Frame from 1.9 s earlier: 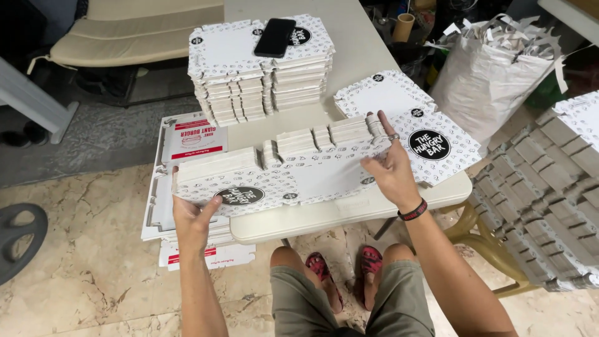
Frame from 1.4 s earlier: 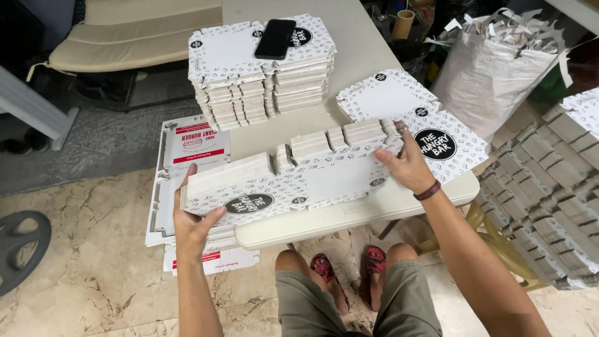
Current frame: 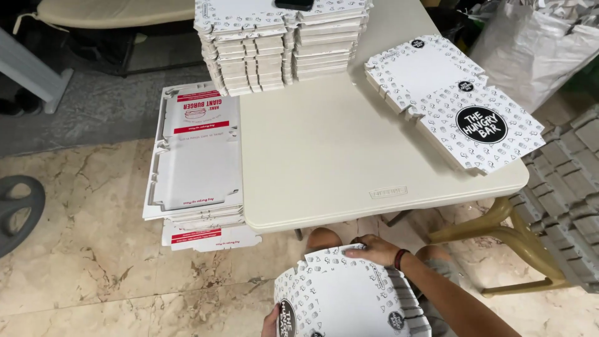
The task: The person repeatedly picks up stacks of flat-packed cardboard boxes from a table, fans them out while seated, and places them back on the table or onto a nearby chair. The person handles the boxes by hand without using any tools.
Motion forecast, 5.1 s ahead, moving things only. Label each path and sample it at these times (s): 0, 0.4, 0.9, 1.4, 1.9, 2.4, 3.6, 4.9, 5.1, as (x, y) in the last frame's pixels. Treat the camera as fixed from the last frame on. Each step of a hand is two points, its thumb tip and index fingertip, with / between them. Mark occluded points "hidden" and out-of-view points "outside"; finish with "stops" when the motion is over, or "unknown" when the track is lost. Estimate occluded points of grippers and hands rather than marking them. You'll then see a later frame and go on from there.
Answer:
stack of white Hungry Bar flat boxes: (344, 298) (348, 334) outside outside outside outside outside outside outside
left hand: (278, 302)/(298, 299) (282, 286)/(258, 264) (347, 277)/(336, 305) (364, 253)/(349, 263) (322, 285)/(334, 305) (289, 275)/(299, 292) (293, 315)/(306, 333) stops
right hand: (344, 252)/(352, 254) (337, 304)/(371, 283) (349, 318)/(380, 306) (367, 310)/(393, 278) outside/(374, 306) (452, 309)/(438, 305) outside/(435, 326) outside/(427, 309) (456, 336)/(429, 304)

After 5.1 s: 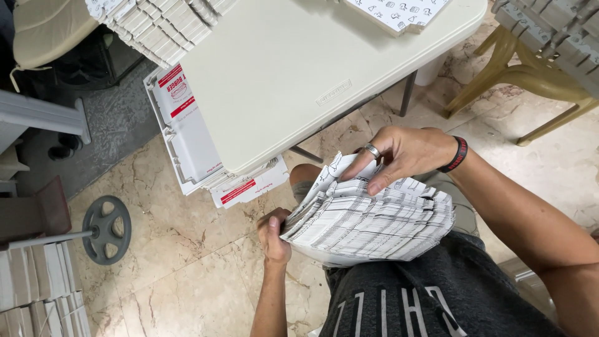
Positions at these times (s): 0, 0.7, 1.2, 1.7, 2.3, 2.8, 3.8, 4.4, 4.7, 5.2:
stack of white Hungry Bar flat boxes: (367, 215) (361, 204) stops
left hand: (272, 220)/(293, 228) (275, 193)/(289, 203) (276, 194)/(294, 205) (277, 199)/(294, 208) (277, 201)/(296, 208) (279, 203)/(295, 210) (282, 201)/(298, 209) stops
right hand: (373, 195)/(345, 178) (364, 175)/(342, 159) (362, 174)/(340, 160) (361, 179)/(339, 165) (359, 161)/(328, 151) (363, 193)/(338, 174) (352, 167)/(327, 158) (361, 188)/(339, 169) (361, 185)/(339, 168) (359, 174)/(336, 174)

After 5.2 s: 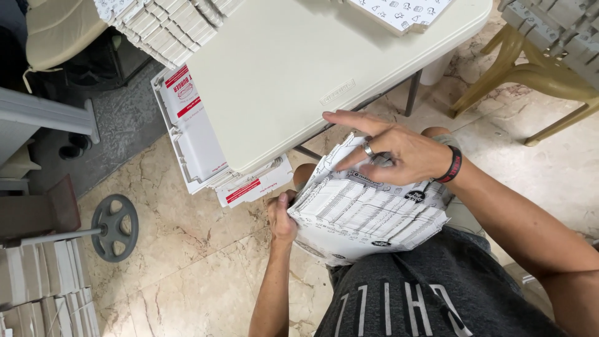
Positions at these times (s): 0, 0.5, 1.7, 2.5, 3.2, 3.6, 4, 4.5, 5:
right hand: (363, 173)/(340, 173) (361, 190)/(339, 171) (359, 198)/(338, 173) (354, 170)/(331, 160) (361, 193)/(336, 174) (362, 190)/(340, 174) (363, 189)/(341, 173) (355, 177)/(334, 174) (362, 197)/(338, 176)

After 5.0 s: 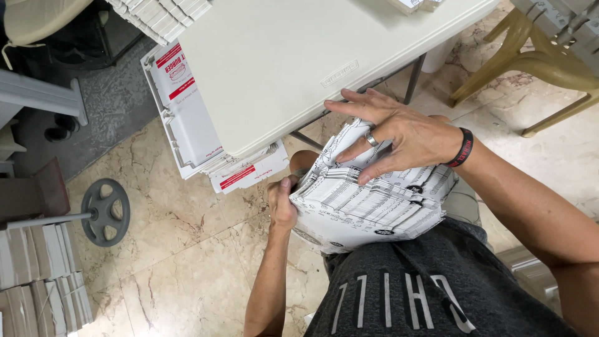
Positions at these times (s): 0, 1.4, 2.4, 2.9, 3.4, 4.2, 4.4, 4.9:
left hand: (286, 182)/(304, 195) (288, 183)/(315, 180) (288, 181)/(315, 173) (291, 181)/(317, 177) (291, 183)/(317, 180) (292, 185)/(310, 197) (291, 185)/(316, 185) (293, 184)/(315, 190)
right hand: (366, 184)/(341, 162) (357, 173)/(336, 175) (351, 174)/(331, 172) (359, 194)/(337, 173) (347, 183)/(321, 180) (355, 195)/(341, 182) (347, 187)/(345, 179) (349, 203)/(334, 185)

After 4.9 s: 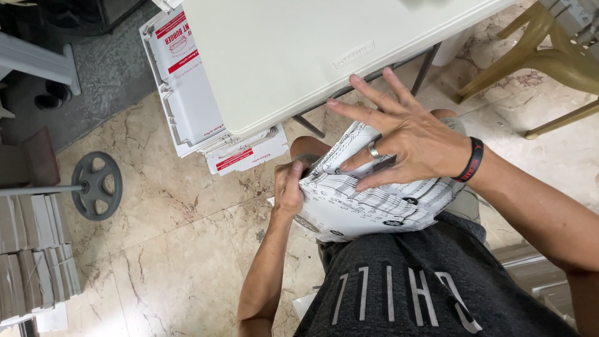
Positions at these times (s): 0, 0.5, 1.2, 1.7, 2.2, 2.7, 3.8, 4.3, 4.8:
stack of white Hungry Bar flat boxes: (373, 187) (374, 188) (372, 189) (373, 189) (370, 191) (369, 189) (370, 186) (368, 193) (367, 173)
left hand: (297, 167)/(319, 175) (297, 167)/(305, 186) (298, 168)/(316, 182) (299, 168)/(310, 186) (299, 166)/(313, 182) (301, 168)/(315, 185) (301, 168)/(315, 187) (318, 142)/(329, 152) (406, 104)/(398, 97)
right hand: (357, 189)/(342, 169) (357, 179)/(345, 169) (355, 196)/(344, 174) (357, 191)/(344, 173) (351, 181)/(346, 176) (348, 199)/(336, 182) (350, 191)/(337, 178) (354, 166)/(358, 158) (419, 136)/(433, 102)

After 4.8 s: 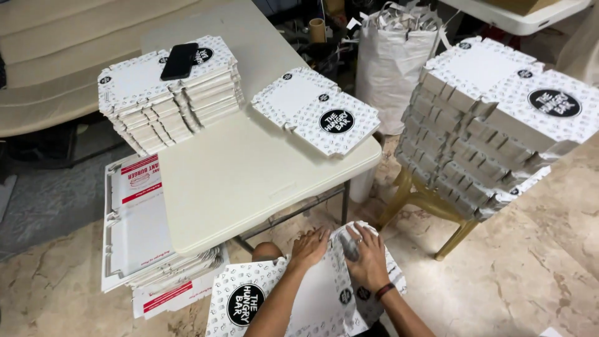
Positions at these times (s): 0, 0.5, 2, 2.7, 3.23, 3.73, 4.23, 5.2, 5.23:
stack of white Hungry Bar flat boxes: (304, 292) (294, 281) (327, 274) (238, 164) (220, 168) (209, 160) (217, 181) stops
single white Hungry Bar flat box: hidden (289, 265) (314, 105) stops
left hand: (328, 229)/(324, 224) (308, 219)/(315, 211) (269, 274)/(253, 275) (154, 203)/(126, 185) (160, 205)/(135, 186) unknown
right hand: (343, 255)/(347, 227) (353, 250)/(354, 233) (369, 255)/(396, 240) (317, 157)/(322, 131) (294, 155)/(299, 140) (290, 142)/(291, 123) (271, 147)/(282, 159) (356, 117)/(371, 111) (356, 118)/(371, 111)

